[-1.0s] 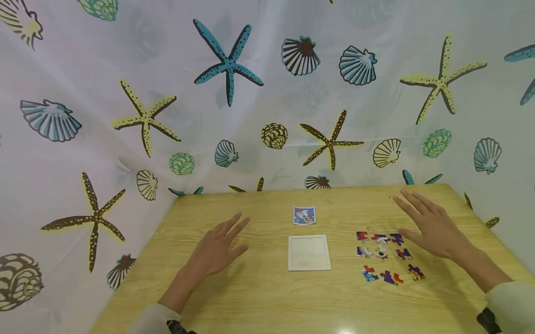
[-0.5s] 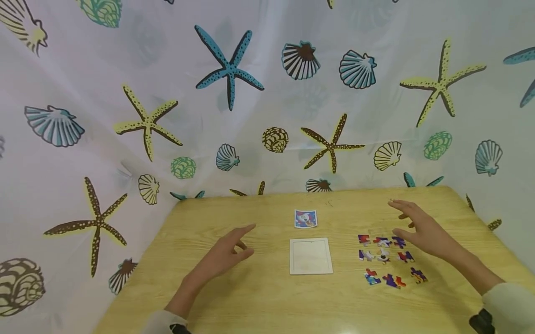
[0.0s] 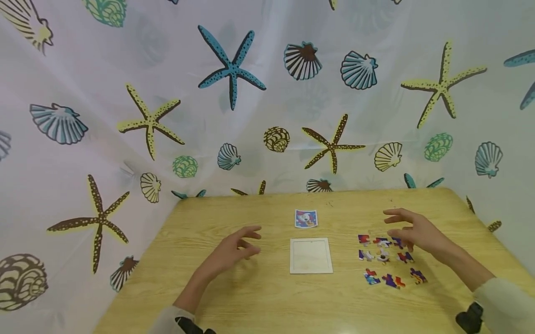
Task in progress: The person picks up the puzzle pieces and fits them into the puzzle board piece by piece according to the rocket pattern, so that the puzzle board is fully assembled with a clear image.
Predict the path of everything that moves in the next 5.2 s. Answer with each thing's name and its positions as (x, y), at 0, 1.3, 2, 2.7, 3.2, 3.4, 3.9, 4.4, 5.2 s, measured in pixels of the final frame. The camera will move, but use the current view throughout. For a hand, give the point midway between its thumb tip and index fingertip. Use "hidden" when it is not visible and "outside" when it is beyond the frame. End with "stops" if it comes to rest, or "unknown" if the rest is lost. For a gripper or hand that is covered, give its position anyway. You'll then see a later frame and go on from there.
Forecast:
red and purple corner puzzle piece: (364, 238) (364, 238) (364, 238) (364, 237) (363, 238) (361, 238) (351, 233) (342, 228) (322, 233)
left hand: (248, 230) (274, 243) (277, 248) stops
right hand: (359, 215) (343, 227) (340, 230) (340, 231) (342, 231) (340, 230) (330, 226) (322, 223) (304, 228)

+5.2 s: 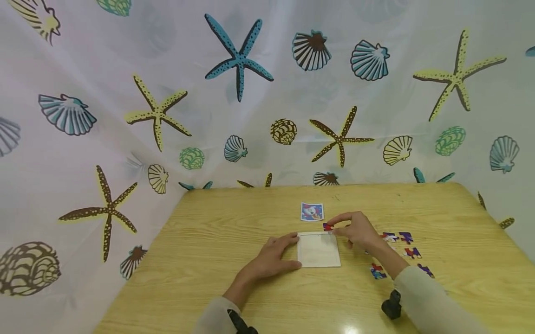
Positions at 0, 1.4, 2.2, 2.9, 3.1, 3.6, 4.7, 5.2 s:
red and purple corner puzzle piece: (328, 227) (306, 239) stops
right hand: (310, 222) (289, 232) (288, 232) (293, 227) (299, 224) (313, 220) (337, 213) (348, 215)

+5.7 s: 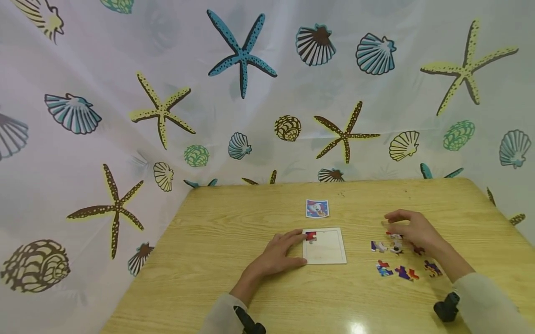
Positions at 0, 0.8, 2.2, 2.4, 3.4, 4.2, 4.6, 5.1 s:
red, white and blue puzzle piece: (394, 235) (395, 232) (391, 224) (389, 223) (357, 223) (336, 229) (329, 232) (324, 235)
right hand: (360, 216) (369, 225) (365, 219) (363, 218) (335, 218) (317, 223) (310, 225) (305, 228)

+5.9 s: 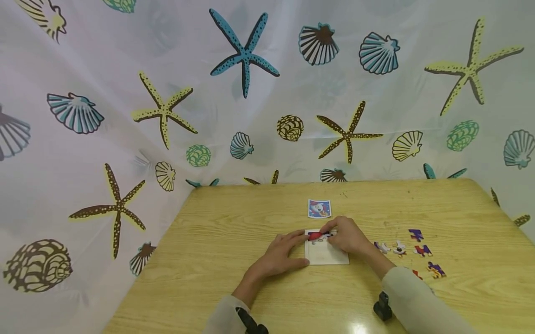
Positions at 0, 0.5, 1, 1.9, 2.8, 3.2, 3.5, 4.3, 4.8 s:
right hand: (306, 230) (306, 230) (306, 230) (305, 229) (308, 226) (310, 227) (311, 227) (324, 224) (337, 224)

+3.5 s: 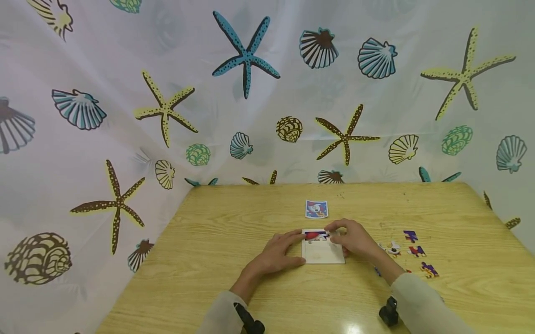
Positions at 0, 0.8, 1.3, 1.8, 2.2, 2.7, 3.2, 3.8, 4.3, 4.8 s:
dark purple corner puzzle piece: (410, 236) (410, 236) (410, 236) (410, 236) (410, 236) (410, 236) (410, 236) (410, 235) (405, 234) (387, 227)
right hand: (308, 227) (321, 224) (334, 225) (347, 223) (355, 224) (371, 222) (385, 224) (383, 226) (377, 225) (362, 221)

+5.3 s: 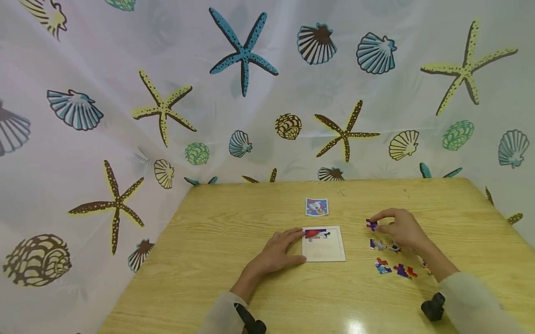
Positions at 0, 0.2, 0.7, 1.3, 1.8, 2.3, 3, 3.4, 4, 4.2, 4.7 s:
dark purple corner puzzle piece: (371, 225) (363, 225) (344, 228) (334, 233) stops
right hand: (349, 219) (341, 219) (324, 221) (316, 225) (315, 227) (313, 227) (312, 225) (313, 221) (321, 218) (325, 219) (336, 223)

